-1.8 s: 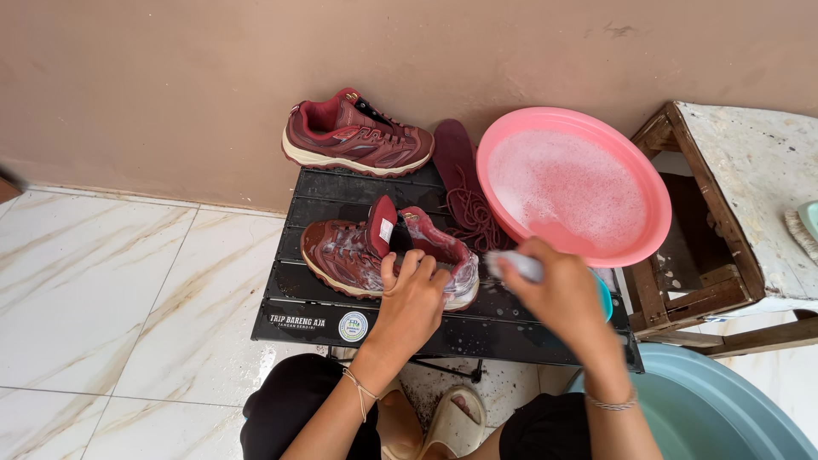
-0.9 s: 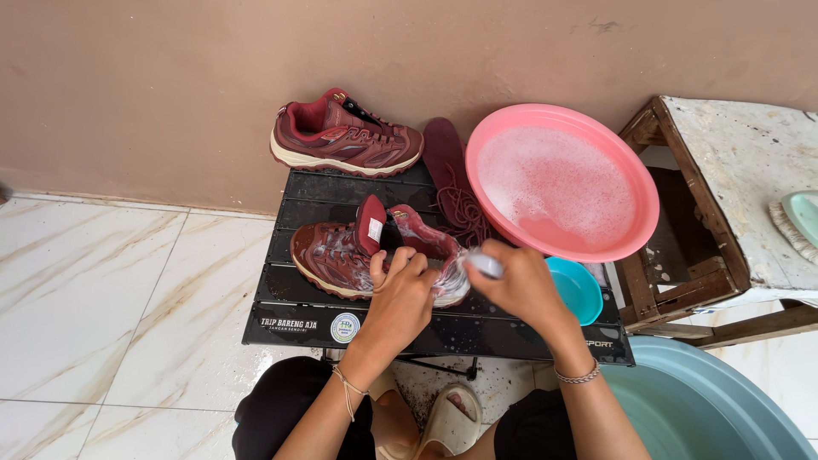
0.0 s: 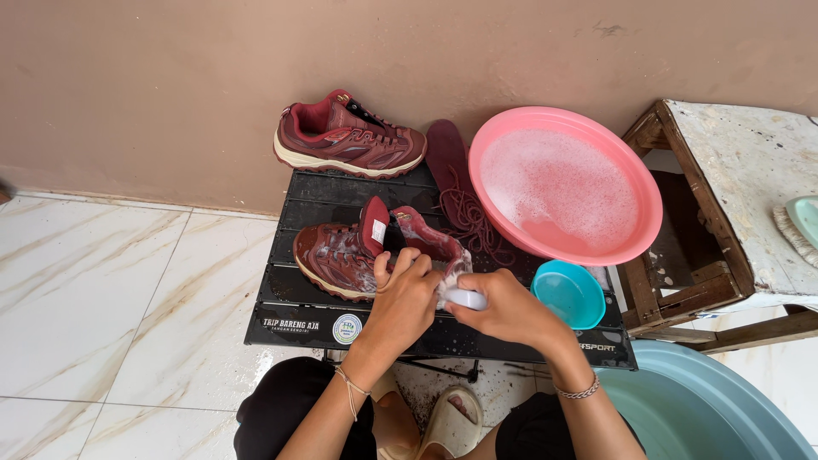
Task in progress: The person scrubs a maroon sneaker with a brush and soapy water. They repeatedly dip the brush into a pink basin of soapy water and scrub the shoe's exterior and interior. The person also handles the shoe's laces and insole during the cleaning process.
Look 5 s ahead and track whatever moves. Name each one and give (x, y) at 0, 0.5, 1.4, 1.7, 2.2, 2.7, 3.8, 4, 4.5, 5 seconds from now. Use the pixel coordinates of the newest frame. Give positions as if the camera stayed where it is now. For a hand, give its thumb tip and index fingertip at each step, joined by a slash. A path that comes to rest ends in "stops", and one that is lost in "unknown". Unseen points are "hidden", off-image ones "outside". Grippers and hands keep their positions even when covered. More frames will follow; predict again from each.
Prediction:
unlaced maroon sneaker: (381, 258) (381, 259) (379, 261) (378, 261) (378, 261) (380, 261) (402, 254) (406, 255) (406, 264) (418, 265)
grey-handled scrub brush: (461, 295) (557, 225) (469, 254) (465, 257) (455, 270) (495, 253) (467, 279) (470, 274) (507, 240) (539, 222)
left hand: (435, 290)/(434, 287) (439, 296)/(438, 284) (420, 302)/(430, 282) (425, 299)/(431, 286) (433, 300)/(432, 287) (462, 299)/(446, 263) (450, 324)/(432, 300) (455, 322)/(436, 305) (417, 307)/(399, 304) (387, 256)/(379, 289)
right hand: (450, 311)/(467, 312) (542, 230)/(559, 222) (459, 261)/(468, 253) (454, 264)/(460, 257) (443, 281)/(447, 272) (482, 257)/(488, 253) (455, 294)/(468, 298) (460, 277)/(483, 286) (492, 248)/(497, 244) (520, 228)/(531, 229)

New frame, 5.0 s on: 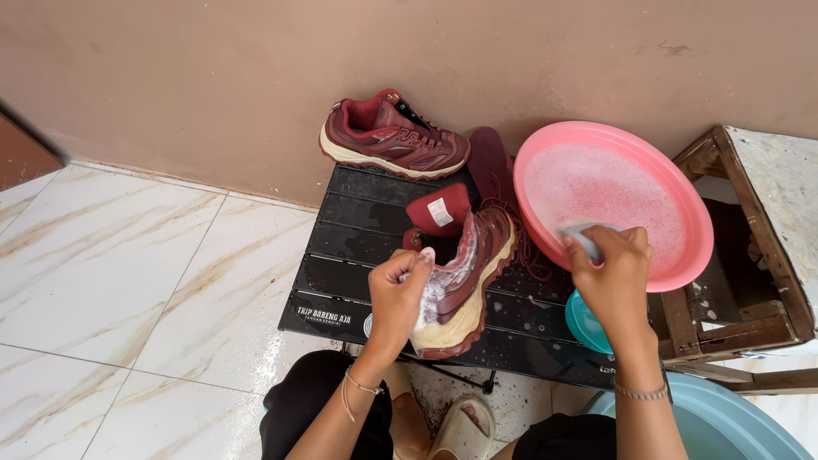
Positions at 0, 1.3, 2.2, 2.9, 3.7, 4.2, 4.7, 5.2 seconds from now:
grey-handled scrub brush: (585, 239) (483, 318) (495, 297) (524, 285) (502, 307) (491, 327) (508, 300) (511, 299)
left hand: (430, 258)/(419, 291) (451, 260)/(429, 296) (448, 267)/(427, 299) (475, 293)/(456, 319) (471, 355)/(467, 328) (464, 353)/(466, 326) (466, 352)/(463, 328) (469, 357)/(464, 329)
right hand: (564, 243)/(576, 245) (460, 361)/(490, 373) (473, 322)/(500, 336) (504, 288)/(516, 296) (488, 312)/(496, 321) (484, 336)/(500, 337) (493, 311)/(510, 317) (494, 307)/(502, 307)

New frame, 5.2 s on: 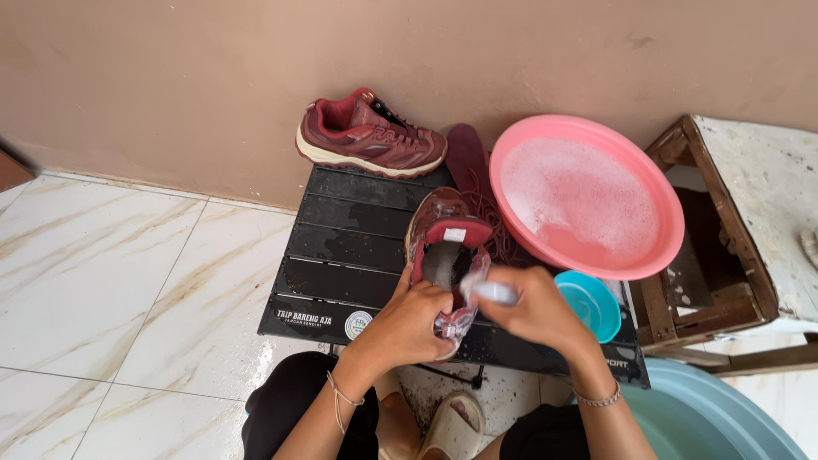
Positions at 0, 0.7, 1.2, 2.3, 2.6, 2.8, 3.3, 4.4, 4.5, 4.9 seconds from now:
unlaced maroon sneaker: (446, 264) (447, 259) (436, 259) (427, 261) (428, 248) (421, 240) (415, 232) (411, 231) (410, 231) (412, 238)
grey-handled scrub brush: (487, 290) (510, 266) (483, 290) (566, 230) (528, 262) (470, 301) (479, 290) (467, 304) (482, 289) (454, 317)
left hand: (449, 350)/(443, 322) (478, 325)/(452, 310) (441, 303)/(417, 290) (417, 334)/(421, 297) (439, 303)/(434, 275) (436, 292)/(420, 272) (427, 280)/(409, 264) (426, 271)/(407, 264) (425, 274)/(402, 268) (435, 280)/(408, 277)
right hand: (470, 299)/(478, 299) (495, 269)/(516, 283) (467, 299)/(487, 303) (553, 233)/(566, 225) (515, 262)/(528, 259) (452, 305)/(468, 310) (462, 294)/(479, 302) (446, 309)/(463, 316) (466, 290)/(487, 303) (439, 315)/(463, 329)

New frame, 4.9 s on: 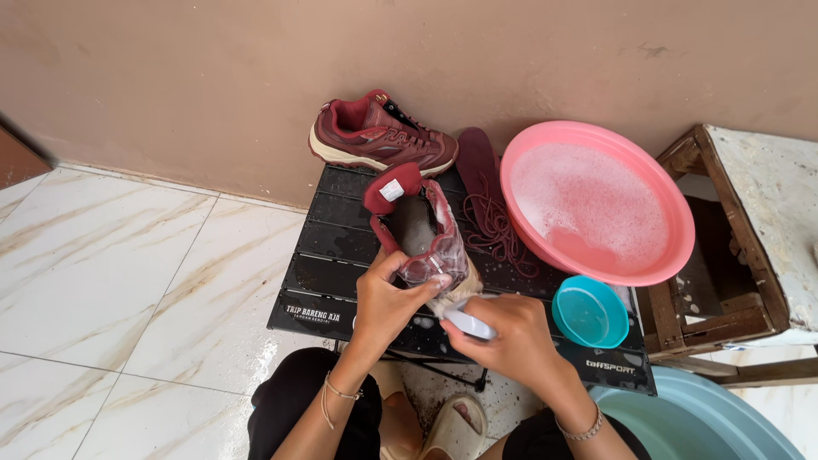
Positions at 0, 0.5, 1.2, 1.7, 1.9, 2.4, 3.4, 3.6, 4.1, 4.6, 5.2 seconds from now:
unlaced maroon sneaker: (423, 239) (428, 242) (436, 253) (437, 256) (432, 252) (428, 251) (435, 250) stops
grey-handled scrub brush: (464, 318) (479, 301) (478, 323) (482, 329) (488, 301) (470, 312) (508, 283) (487, 276) (448, 297) (454, 305) (431, 309)
left hand: (445, 281)/(418, 278) (451, 286)/(428, 283) (442, 279)/(413, 294) (425, 284)/(406, 292) (420, 281)/(404, 290) (410, 272)/(403, 272) (407, 274)/(380, 258) (394, 268)/(373, 254) (399, 270)/(368, 262) (406, 273)/(373, 266) (416, 272)/(375, 261)
right hand: (449, 316)/(473, 330) (461, 301)/(479, 308) (457, 332)/(474, 340) (459, 335)/(483, 342) (470, 305)/(493, 312) (450, 313)/(469, 326) (501, 279)/(501, 283) (477, 303)/(479, 296) (424, 336)/(426, 337) (436, 341)/(437, 342) (414, 340)/(434, 350)

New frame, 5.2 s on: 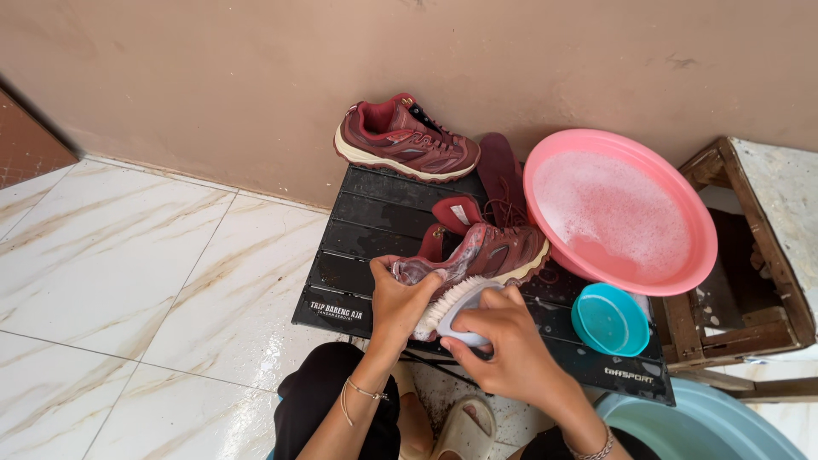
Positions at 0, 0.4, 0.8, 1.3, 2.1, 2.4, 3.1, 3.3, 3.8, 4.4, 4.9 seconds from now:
unlaced maroon sneaker: (465, 258) (470, 261) (460, 259) (450, 251) (458, 250) (458, 251) (461, 254) (462, 253) (465, 253) stops
grey-handled scrub brush: (463, 310) (461, 311) (480, 292) (599, 243) (510, 259) (516, 257) (539, 255) (492, 279) (538, 258) (493, 275) (531, 250)
left hand: (445, 274)/(402, 262) (445, 274)/(403, 263) (438, 266)/(399, 260) (425, 251)/(392, 252) (456, 278)/(408, 251) (456, 279)/(407, 251) (457, 282)/(409, 252) (448, 283)/(412, 254) (452, 284)/(416, 255) (453, 286)/(415, 254) (454, 292)/(418, 252)
right hand: (445, 341)/(465, 351) (444, 335)/(452, 341) (459, 317)/(474, 319) (594, 239)/(603, 240) (482, 286)/(490, 284) (490, 283)/(500, 284) (512, 275)/(520, 272) (471, 311)/(481, 311) (516, 271)/(527, 272) (473, 300)/(476, 300) (510, 261)/(524, 269)

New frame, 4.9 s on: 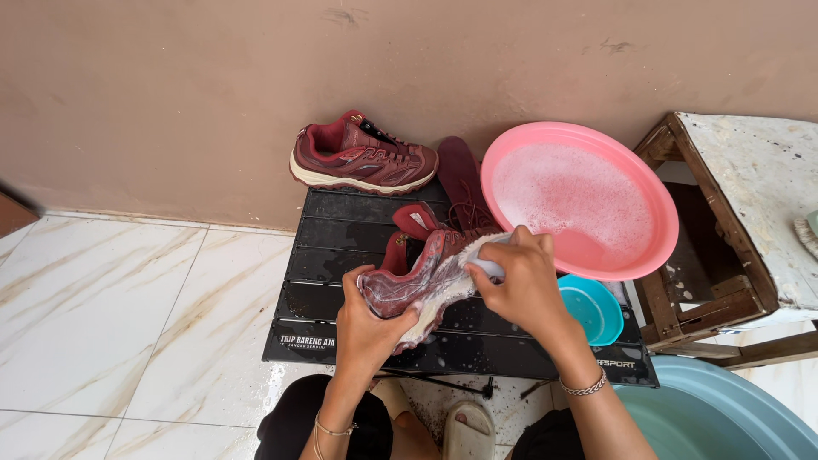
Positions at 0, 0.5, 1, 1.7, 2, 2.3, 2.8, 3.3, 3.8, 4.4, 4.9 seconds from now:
unlaced maroon sneaker: (427, 271) (434, 276) (436, 276) (434, 278) (434, 277) (431, 276) (432, 276) (436, 282) (439, 285) (430, 280) (424, 275)
grey-handled scrub brush: (487, 256) (449, 299) (473, 268) (461, 291) (457, 309) (469, 276) (465, 286) (499, 258) (491, 267) (502, 267) (475, 279)
left hand: (415, 310)/(377, 272) (416, 320)/(380, 269) (424, 321)/(385, 263) (426, 308)/(378, 267) (425, 303)/(378, 270) (424, 298)/(377, 271) (420, 301)/(375, 272) (421, 318)/(387, 270) (420, 324)/(391, 273) (413, 311)/(376, 272) (402, 295)/(366, 272)
right hand: (468, 270)/(483, 276) (433, 328)/(456, 331) (459, 283)/(473, 287) (444, 313)/(458, 312) (444, 317)/(460, 317) (457, 287)/(468, 283) (449, 302)/(457, 297) (486, 257)/(498, 261) (480, 270)/(491, 272) (488, 270)/(496, 270) (465, 287)/(475, 282)

